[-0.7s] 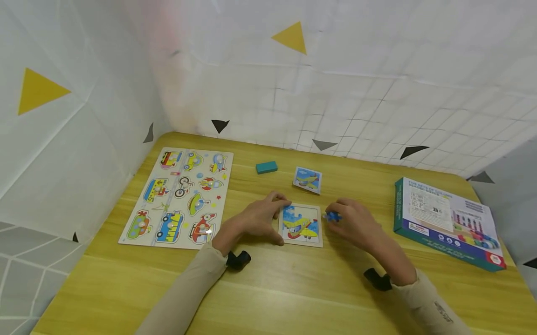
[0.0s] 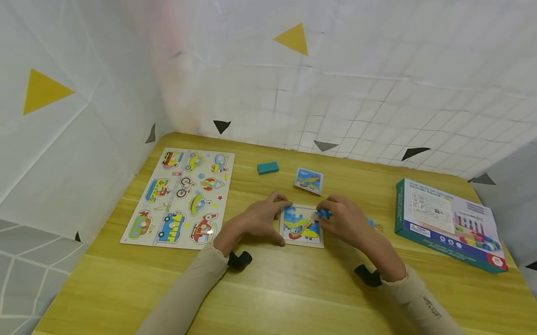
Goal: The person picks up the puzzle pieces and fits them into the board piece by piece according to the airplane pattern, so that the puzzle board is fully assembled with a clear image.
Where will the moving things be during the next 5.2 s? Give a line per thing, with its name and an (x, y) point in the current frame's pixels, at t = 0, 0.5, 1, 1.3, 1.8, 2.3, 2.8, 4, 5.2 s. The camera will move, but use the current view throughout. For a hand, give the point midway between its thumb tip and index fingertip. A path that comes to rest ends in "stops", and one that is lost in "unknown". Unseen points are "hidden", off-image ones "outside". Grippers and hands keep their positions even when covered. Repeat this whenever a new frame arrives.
blue puzzle piece: (324, 214) (317, 213) (310, 212) (306, 211) stops
right hand: (323, 216) (316, 216) (309, 214) (306, 214) (303, 214) (302, 216) (303, 216) (320, 217) (362, 222)

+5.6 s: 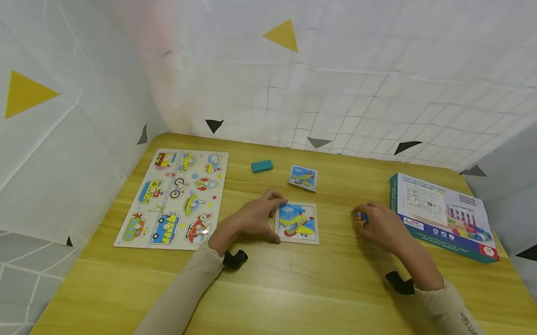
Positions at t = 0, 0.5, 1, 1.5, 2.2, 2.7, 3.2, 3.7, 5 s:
blue, red and yellow puzzle piece: (362, 218) (362, 219) (361, 218) (353, 214) (336, 212) (331, 214) (324, 213) (315, 212) (308, 213)
right hand: (361, 220) (362, 221) (361, 221) (353, 217) (338, 215) (332, 217) (324, 217) (317, 217) (310, 217)

